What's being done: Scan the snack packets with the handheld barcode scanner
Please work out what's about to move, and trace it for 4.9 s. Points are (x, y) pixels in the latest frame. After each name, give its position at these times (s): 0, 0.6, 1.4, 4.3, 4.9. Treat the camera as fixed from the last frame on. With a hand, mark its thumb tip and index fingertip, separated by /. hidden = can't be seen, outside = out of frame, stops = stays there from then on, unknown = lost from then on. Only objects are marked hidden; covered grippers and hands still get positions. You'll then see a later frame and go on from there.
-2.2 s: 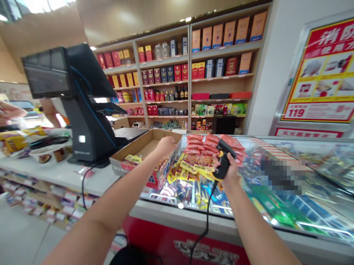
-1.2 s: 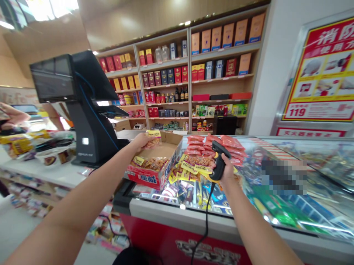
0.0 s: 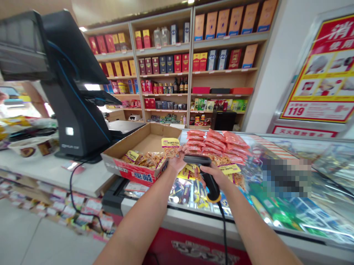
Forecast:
black handheld barcode scanner: (206, 174) (206, 174) (223, 158) (215, 160) (223, 152)
yellow-labelled snack packet: (170, 148) (171, 148) (192, 153) hidden hidden
yellow-labelled snack packet: hidden hidden hidden (148, 137) (190, 145)
left hand: (179, 146)/(179, 150) (179, 147)/(178, 152) (187, 146)/(187, 148) (148, 134)/(147, 136) (188, 141)/(188, 140)
right hand: (199, 167)/(198, 170) (199, 167)/(199, 172) (225, 151)/(219, 154) (214, 151)/(210, 157) (220, 146)/(216, 150)

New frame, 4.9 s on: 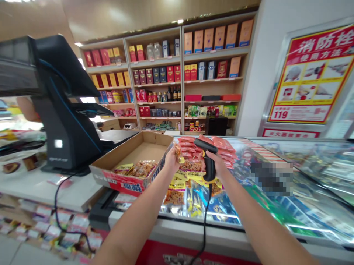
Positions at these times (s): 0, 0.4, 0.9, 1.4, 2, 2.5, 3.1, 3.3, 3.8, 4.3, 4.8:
black handheld barcode scanner: (209, 158) (201, 168) (200, 172) (208, 163) (211, 161) (210, 161) (210, 162) (210, 162) (205, 168) (200, 173) (206, 167)
yellow-labelled snack packet: (178, 153) (175, 157) (175, 159) (182, 154) (185, 165) (185, 165) (185, 165) (185, 165) hidden hidden hidden
yellow-labelled snack packet: hidden (124, 168) (124, 168) (124, 168) (124, 168) (125, 167) (145, 140) (165, 147) (174, 157) stops
left hand: (178, 148)/(177, 148) (181, 160)/(176, 162) (181, 159)/(176, 162) (181, 150)/(179, 154) (179, 153)/(179, 150) (122, 173)/(129, 164) (148, 140)/(144, 140) (168, 145)/(165, 145) (178, 158)/(174, 160) stops
right hand: (206, 153)/(203, 157) (194, 168)/(194, 169) (194, 169)/(193, 172) (205, 156)/(201, 161) (209, 154)/(205, 159) (208, 155)/(204, 159) (208, 154)/(205, 159) (207, 155)/(204, 160) (200, 164)/(197, 167) (195, 172)/(195, 172) (202, 162)/(198, 165)

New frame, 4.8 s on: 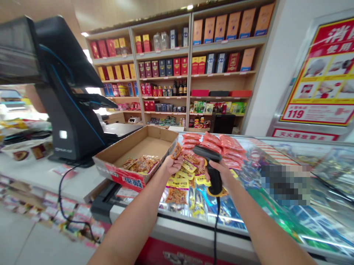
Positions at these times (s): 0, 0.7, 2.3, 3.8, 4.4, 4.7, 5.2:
black handheld barcode scanner: (212, 167) (219, 160) (218, 161) (211, 168) (213, 167) (216, 162) (217, 161)
yellow-labelled snack packet: (177, 153) (189, 163) hidden hidden hidden hidden hidden
yellow-labelled snack packet: hidden hidden (181, 145) (184, 155) (186, 156) (192, 156) (183, 162)
left hand: (182, 155)/(178, 155) (181, 153)/(183, 145) (182, 144)/(177, 147) (184, 152)/(180, 152) (184, 153)/(182, 152) (192, 157)/(192, 148) (177, 196)/(177, 190)
right hand: (209, 162)/(204, 163) (218, 153)/(212, 157) (216, 153)/(212, 158) (207, 161)/(204, 166) (209, 160)/(205, 164) (213, 156)/(208, 159) (214, 155)/(210, 160)

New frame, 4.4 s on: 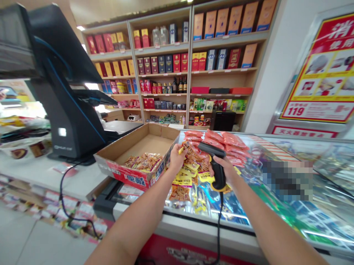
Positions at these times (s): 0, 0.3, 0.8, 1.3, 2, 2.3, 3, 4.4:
yellow-labelled snack packet: hidden hidden hidden hidden (149, 157) (159, 156) (188, 153) (188, 152)
left hand: (186, 150)/(184, 149) (194, 155)/(194, 145) (180, 193)/(180, 187) (167, 165)/(164, 167) (150, 163)/(144, 157) unknown
right hand: (212, 157)/(208, 161) (217, 153)/(211, 157) (218, 152)/(213, 157) (217, 153)/(211, 157) (217, 153)/(212, 157) (217, 153)/(212, 158) (216, 154)/(211, 158) (212, 157)/(209, 161)

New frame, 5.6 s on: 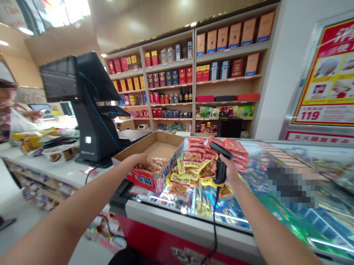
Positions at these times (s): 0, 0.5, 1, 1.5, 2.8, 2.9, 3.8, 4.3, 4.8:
black handheld barcode scanner: (221, 161) (220, 162) (220, 161) (219, 163) (220, 162) (222, 162) (224, 159) (211, 166) (213, 170)
yellow-labelled snack packet: (148, 166) (149, 163) (163, 138) (196, 155) (198, 156) (200, 157) (198, 160) stops
left hand: (151, 168)/(146, 165) (146, 166)/(145, 161) (163, 139)/(161, 138) (197, 157)/(194, 153) (198, 159)/(195, 154) (199, 159)/(196, 151) (186, 150)/(189, 148) (162, 168)/(167, 158) (157, 172)/(161, 166)
right hand: (219, 155)/(215, 159) (218, 155)/(213, 159) (217, 155)/(214, 159) (218, 156)/(214, 160) (218, 155)/(214, 160) (220, 155)/(215, 159) (224, 152)/(220, 156) (210, 160)/(207, 164) (210, 165)/(207, 168)

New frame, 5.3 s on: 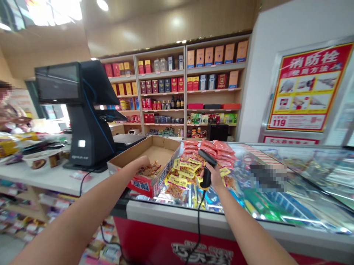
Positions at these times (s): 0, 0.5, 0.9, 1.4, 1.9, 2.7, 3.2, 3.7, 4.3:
black handheld barcode scanner: (207, 168) (207, 168) (206, 167) (207, 166) (203, 170) (207, 168) (239, 163) (234, 165) (229, 165)
yellow-labelled snack packet: (149, 169) (149, 169) (169, 141) (185, 152) (184, 157) (186, 159) (203, 159) stops
left hand: (153, 168)/(149, 167) (150, 174)/(145, 171) (164, 139)/(165, 139) (184, 158)/(182, 155) (183, 160)/(184, 160) (182, 160)/(182, 160) (199, 156)/(198, 158) (187, 150)/(186, 151) (156, 173)/(154, 166)
right hand: (205, 162)/(203, 167) (204, 162)/(202, 166) (204, 162)/(201, 165) (206, 161)/(202, 164) (199, 168)/(198, 172) (206, 162)/(201, 165) (239, 158)/(233, 159) (232, 159)/(226, 161) (228, 160)/(223, 163)

